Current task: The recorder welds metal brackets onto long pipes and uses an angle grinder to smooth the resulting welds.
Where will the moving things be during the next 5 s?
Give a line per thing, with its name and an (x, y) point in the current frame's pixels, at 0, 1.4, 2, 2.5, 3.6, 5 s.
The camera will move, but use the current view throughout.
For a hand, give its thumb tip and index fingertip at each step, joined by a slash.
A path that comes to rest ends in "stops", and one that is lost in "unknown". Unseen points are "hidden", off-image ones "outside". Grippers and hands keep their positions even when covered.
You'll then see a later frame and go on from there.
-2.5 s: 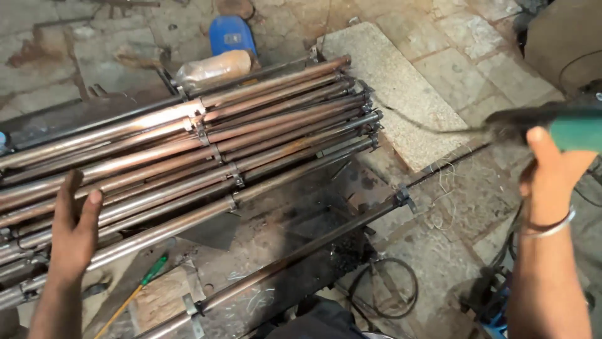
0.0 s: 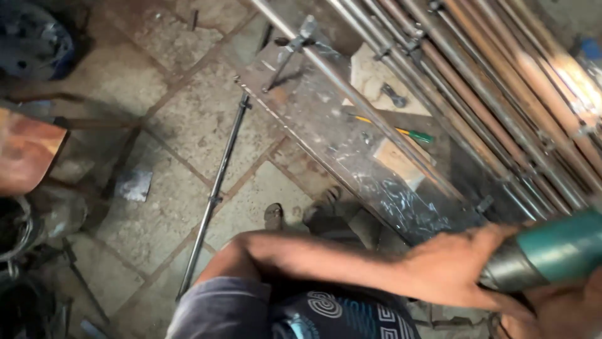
teal angle grinder: (553, 252) (442, 43) (372, 63) (371, 64) (360, 69) (493, 95)
left hand: (514, 316)/(518, 229) (425, 161)/(398, 145) (339, 146)/(342, 158) (378, 77)/(388, 84) (368, 76)/(372, 78) (396, 162)/(402, 163)
right hand: outside/(574, 211) (424, 53)/(443, 35) (370, 85)/(391, 62) (376, 81)/(391, 64) (367, 84)/(378, 68) (468, 105)/(484, 83)

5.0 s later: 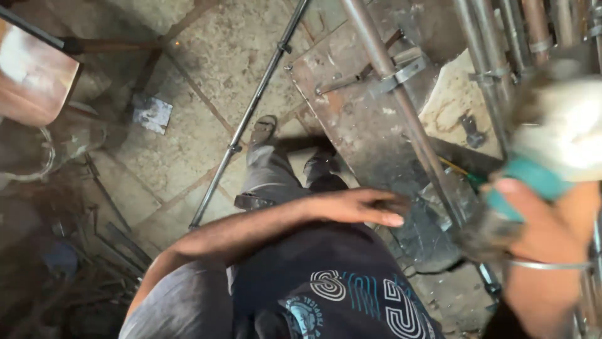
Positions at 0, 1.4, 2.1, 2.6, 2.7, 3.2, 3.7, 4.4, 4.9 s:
teal angle grinder: hidden (360, 122) (356, 132) (345, 127) (344, 123) (345, 137) (361, 127) (371, 135) (369, 137)
left hand: (391, 217)/(398, 201) (367, 166)/(371, 168) (364, 173)/(368, 175) (361, 168)/(364, 169) (361, 168)/(364, 169) (361, 171)/(361, 173) (369, 170)/(373, 173) (372, 174)/(373, 176) (371, 177)/(374, 179)
right hand: (500, 180)/(531, 148) (346, 165)/(363, 155) (344, 172)/(361, 163) (340, 169)/(359, 155) (341, 167)/(359, 157) (339, 171)/(356, 163) (348, 172)/(364, 162) (349, 175)/(369, 167) (350, 178)/(362, 170)

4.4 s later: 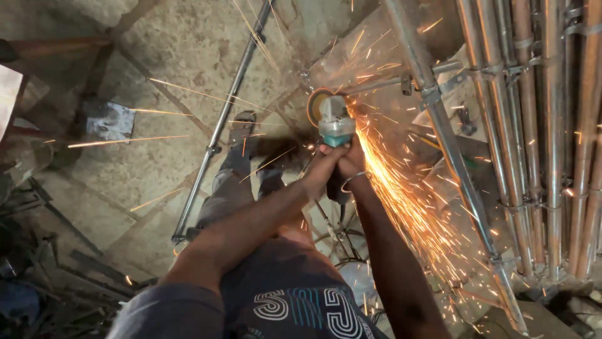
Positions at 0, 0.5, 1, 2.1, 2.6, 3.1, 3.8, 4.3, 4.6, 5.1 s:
teal angle grinder: (336, 131) (335, 132) (356, 195) outside outside outside (593, 194) (555, 319) stops
long steel pipe with brackets: (462, 179) (462, 179) (462, 179) (462, 179) (462, 179) (462, 179) (462, 179) (462, 179) (462, 179) (471, 265)
small cross-shaped metal stand: (404, 80) (404, 80) (404, 80) (404, 80) (404, 80) (404, 80) (404, 80) (404, 80) (380, 163) (382, 179)
left hand: (344, 146)/(346, 144) (344, 148)/(348, 146) (332, 238)/(336, 210) (438, 306)/(478, 302) (521, 262)/(543, 234) (499, 231)/(510, 208) (493, 249)/(497, 229) (378, 214)/(363, 199) (368, 166)/(346, 145) (381, 181)/(371, 151)
right hand: (322, 148)/(340, 134) (323, 150)/(333, 137) (350, 203)/(357, 189) (477, 317)/(469, 303) outside outside (524, 194)/(529, 179) unknown

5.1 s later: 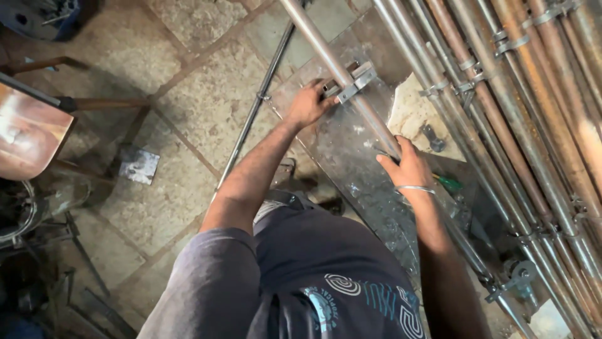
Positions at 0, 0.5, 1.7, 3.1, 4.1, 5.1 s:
long steel pipe with brackets: (416, 177) (415, 182) (423, 181) (436, 184) (435, 192) (437, 196)
small cross-shaped metal stand: (334, 85) (339, 86) (344, 83) (350, 83) (374, 69) (361, 104)
left hand: (338, 102)/(331, 77) (339, 101)/(333, 77) (342, 96)/(335, 95) (347, 89)/(341, 85) (355, 74)/(358, 64) (353, 89)/(347, 88)
right hand: (380, 158)/(400, 136) (373, 150)/(390, 136) (380, 146)/(398, 139) (389, 151)/(407, 143) (383, 153)/(407, 139) (383, 149)/(401, 139)

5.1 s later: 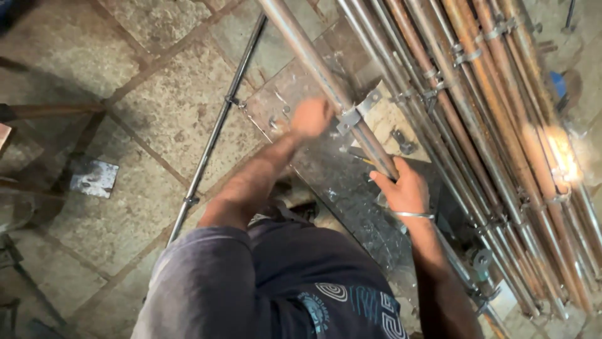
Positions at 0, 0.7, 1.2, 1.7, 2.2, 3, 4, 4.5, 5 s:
long steel pipe with brackets: (412, 202) (408, 195) (408, 198) (403, 198) (394, 199) (393, 197) (388, 200) (382, 192) (384, 188)
small cross-shaped metal stand: (329, 113) (281, 123) (312, 162) (335, 149) (336, 146) (325, 145) (323, 143) (322, 141) (322, 137)
left hand: (329, 107)/(322, 105) (288, 140)/(280, 147) (310, 176)/(296, 173) (338, 163)/(332, 155) (339, 163)/(333, 156) (331, 163)/(324, 154) (329, 163)/(321, 152) (327, 163)/(321, 154) (329, 158)/(322, 150)
right hand: (371, 172)/(385, 161) (370, 173)/(383, 164) (362, 172)/(376, 165) (350, 166)/(361, 156) (344, 168)/(355, 161) (368, 191)/(381, 182) (363, 190)/(376, 182) (358, 186)/(373, 179) (361, 182)/(376, 175)

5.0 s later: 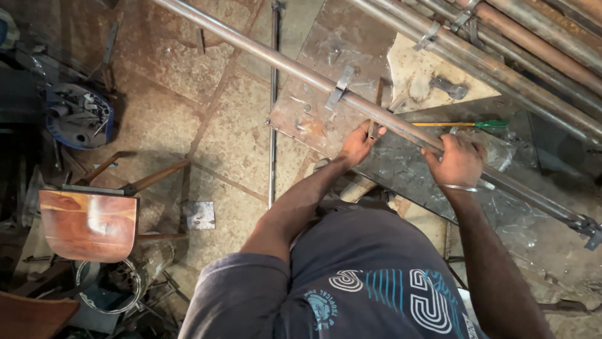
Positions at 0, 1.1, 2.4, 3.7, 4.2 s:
long steel pipe with brackets: (453, 154) (462, 168) (455, 174) (449, 175) (435, 175)
small cross-shaped metal stand: (375, 110) (370, 108) (319, 66) hidden (313, 78)
left hand: (384, 131)/(379, 124) (372, 124)/(368, 114) (321, 79)/(319, 76) unknown
right hand: (423, 152)/(441, 141) (405, 142)/(423, 129) (405, 153)/(425, 138) (417, 178)/(437, 171) (412, 177)/(432, 173)

